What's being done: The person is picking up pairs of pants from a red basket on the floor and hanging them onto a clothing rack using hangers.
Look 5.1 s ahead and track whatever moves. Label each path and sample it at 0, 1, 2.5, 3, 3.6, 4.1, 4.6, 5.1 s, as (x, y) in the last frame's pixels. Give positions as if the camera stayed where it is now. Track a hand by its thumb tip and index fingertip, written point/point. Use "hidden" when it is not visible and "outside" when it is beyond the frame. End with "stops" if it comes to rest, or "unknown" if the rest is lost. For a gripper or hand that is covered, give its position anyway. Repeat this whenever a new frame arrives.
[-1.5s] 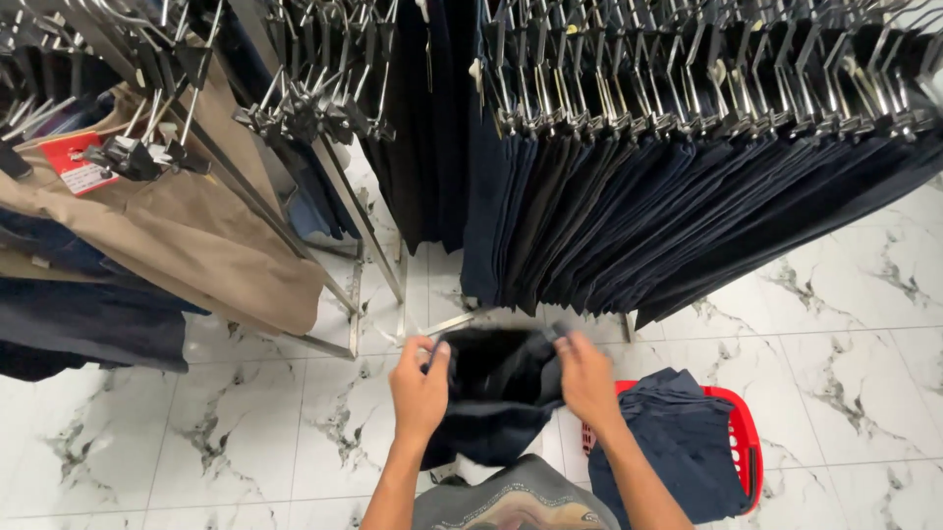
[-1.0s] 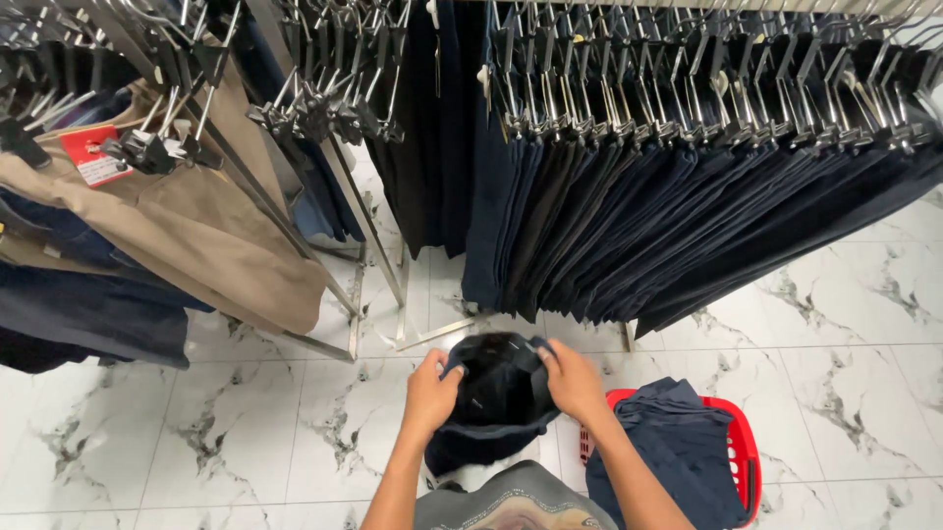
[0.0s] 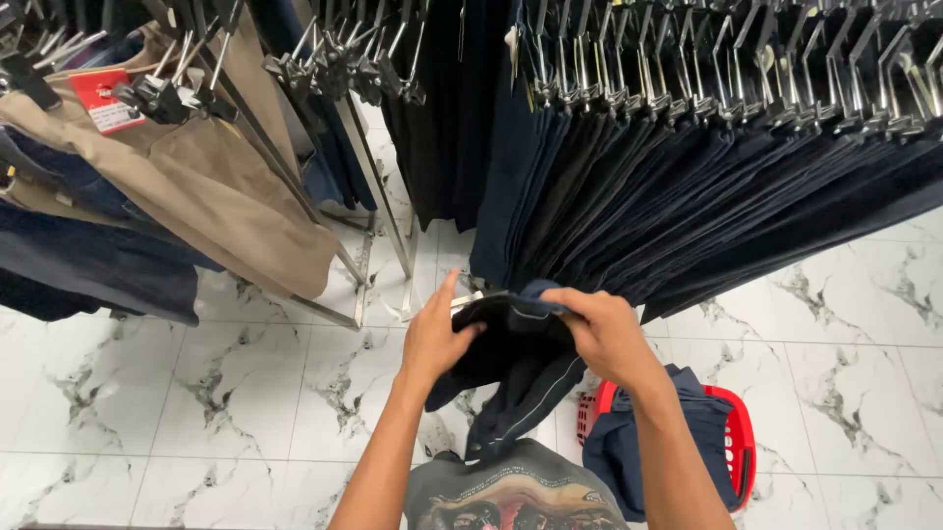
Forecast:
navy blue pants: (513, 365) (518, 367) (514, 312) (508, 360) (499, 381) (518, 343) (512, 323) (513, 289)
left hand: (484, 331)/(463, 276) (479, 301)/(471, 282) (432, 284)/(442, 282) (436, 310)/(444, 316) (431, 315)/(433, 319) (428, 318)/(429, 322) (427, 299)/(432, 290) (404, 291)/(406, 278)
right hand: (560, 311)/(535, 303) (582, 345)/(570, 350) (614, 290)/(604, 290) (574, 323)/(573, 329) (569, 346)/(566, 346) (552, 354)/(556, 356) (596, 324)/(593, 319) (622, 308)/(617, 296)

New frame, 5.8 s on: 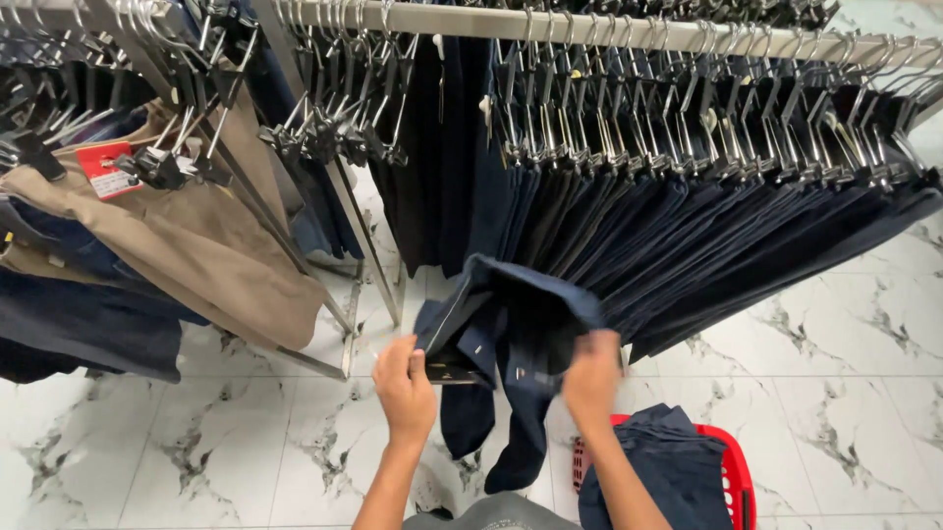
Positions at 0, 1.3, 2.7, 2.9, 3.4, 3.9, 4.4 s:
navy blue pants: (505, 346) (492, 365) (490, 384) (474, 405) (491, 325) (491, 384) (476, 428)
left hand: (414, 355)/(420, 341) (425, 310)/(439, 301) (399, 356)/(402, 347) (383, 375)/(373, 365) (377, 305)/(364, 282) (417, 343)/(419, 332) (412, 387)/(421, 372)
right hand: (589, 353)/(588, 349) (549, 417)/(578, 400) (554, 363)/(555, 351) (540, 375)/(546, 365) (585, 297)/(581, 296) (574, 358)/(568, 347) (550, 420)/(542, 413)

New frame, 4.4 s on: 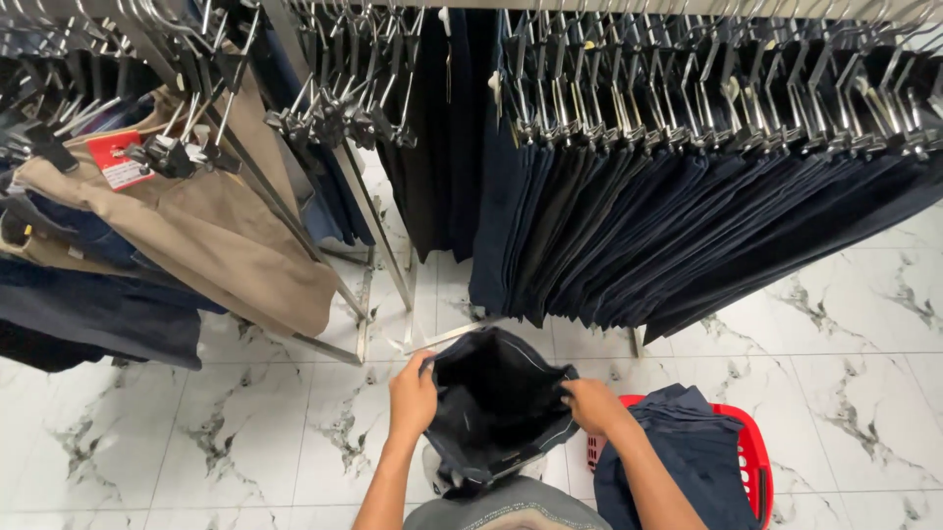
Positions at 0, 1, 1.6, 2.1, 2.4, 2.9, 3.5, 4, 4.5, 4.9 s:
navy blue pants: (494, 405) (507, 336) (498, 344) (495, 353) (475, 340) (465, 348) (499, 345) (484, 351) (483, 364) (488, 358)
left hand: (429, 366)/(437, 351) (384, 307)/(396, 285) (381, 314)/(386, 288) (388, 311)/(395, 289) (386, 320)/(394, 294) (535, 406)/(514, 371) (515, 395)/(497, 394) (535, 423)/(514, 422) (525, 417)/(516, 402) (525, 418)/(519, 406)
right hand: (567, 396)/(559, 390) (611, 319)/(612, 305) (608, 320)/(607, 319) (595, 326)/(592, 323) (565, 361)/(563, 358) (541, 345)/(531, 351) (578, 389)/(560, 343) (559, 394)/(556, 389) (541, 399)/(536, 385) (545, 395)/(544, 377)

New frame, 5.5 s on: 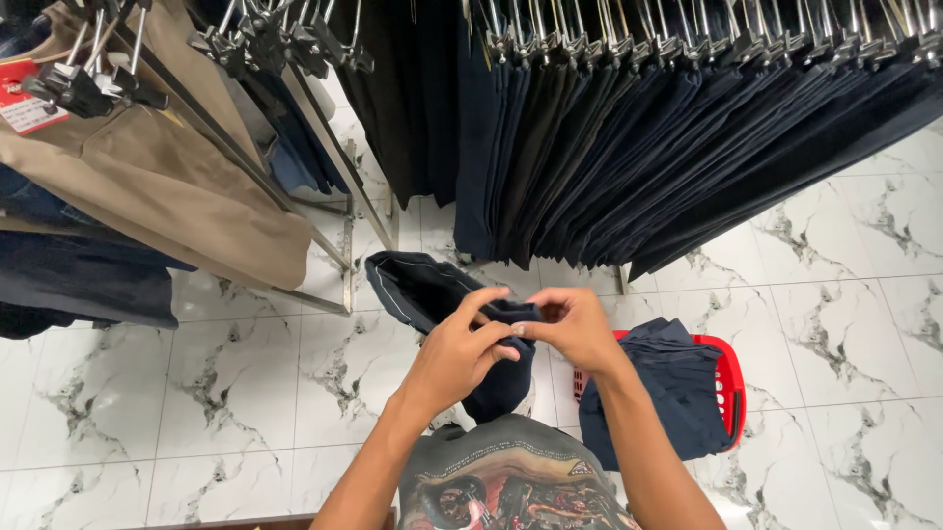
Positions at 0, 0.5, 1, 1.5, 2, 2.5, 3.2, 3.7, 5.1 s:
navy blue pants: (460, 317) (456, 329) (460, 330) (482, 350) (480, 354) (464, 350) (435, 331) (436, 336) (440, 341)
left hand: (518, 349)/(508, 335) (510, 348)/(499, 342) (521, 354)/(508, 339) (522, 343)/(504, 319) (522, 336)/(502, 322) (517, 316)/(491, 315) (489, 321)/(465, 310) (484, 317)/(464, 307) (489, 334)/(467, 315)
right hand: (512, 332)/(519, 309) (512, 341)/(497, 325) (509, 331)/(505, 319) (525, 329)/(508, 322) (524, 355)/(519, 350) (515, 348)/(531, 352) (509, 334)/(503, 315) (491, 351)/(510, 330) (510, 332)/(502, 319)

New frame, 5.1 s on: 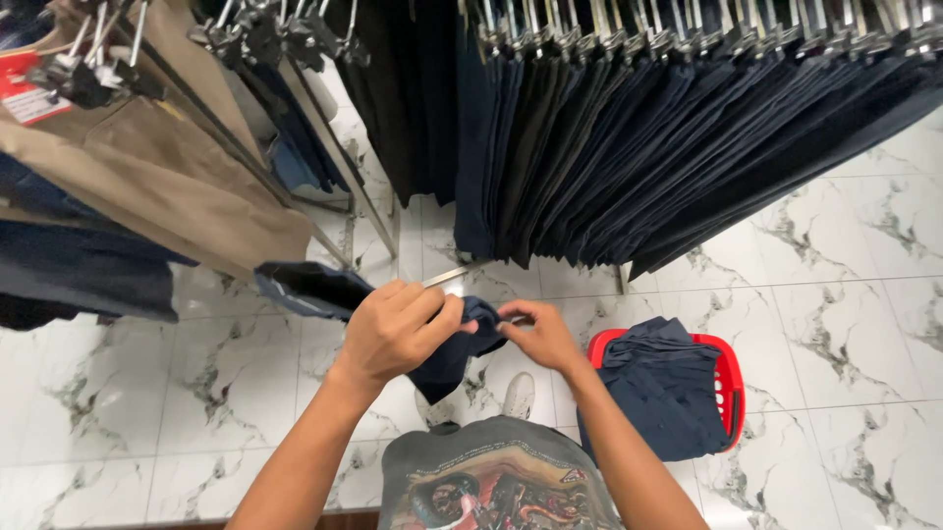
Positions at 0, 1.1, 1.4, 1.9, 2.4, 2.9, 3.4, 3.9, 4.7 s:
navy blue pants: (430, 331) (432, 327) (434, 328) (433, 320) (430, 331) (482, 333) (477, 296) (468, 313) (458, 314)
left hand: (475, 322)/(454, 303) (474, 323)/(455, 301) (474, 319)/(454, 297) (482, 319)/(462, 300) (500, 319)/(492, 307) (390, 340)/(408, 310) (391, 310)/(383, 295) (417, 393)/(407, 353) (374, 352)/(359, 335)
right hand: (502, 325)/(495, 312) (507, 332)/(508, 333) (508, 325)/(504, 328) (513, 328)/(508, 319) (488, 326)/(485, 295) (530, 308)/(541, 289) (584, 246)/(604, 216) (571, 211)/(570, 237) (596, 218)/(602, 253)

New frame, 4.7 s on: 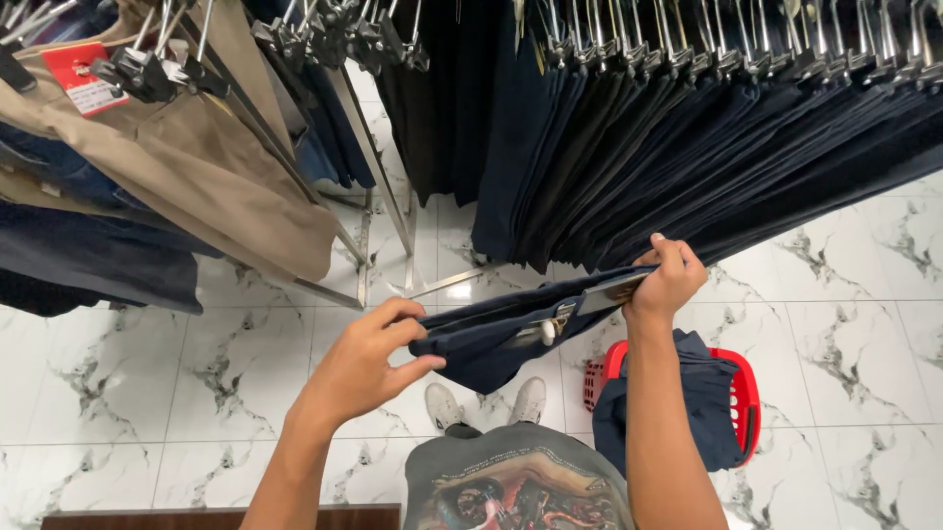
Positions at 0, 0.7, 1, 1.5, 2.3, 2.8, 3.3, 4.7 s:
navy blue pants: (516, 327) (498, 300) (506, 292) (512, 321) (469, 338) (443, 344) (457, 344) (506, 355)
left hand: (436, 364)/(421, 346) (395, 310)/(393, 317) (419, 321)/(410, 324) (422, 325)/(401, 328) (305, 248)/(326, 286) (303, 263)/(326, 295) (313, 263)/(341, 293) (545, 337)/(535, 338)
right hand: (654, 236)/(659, 272) (634, 239)/(621, 267) (632, 234)/(621, 263) (662, 243)/(655, 280) (556, 314)/(560, 345) (496, 363)/(536, 383) (525, 352)/(548, 366) (545, 333)/(575, 322)

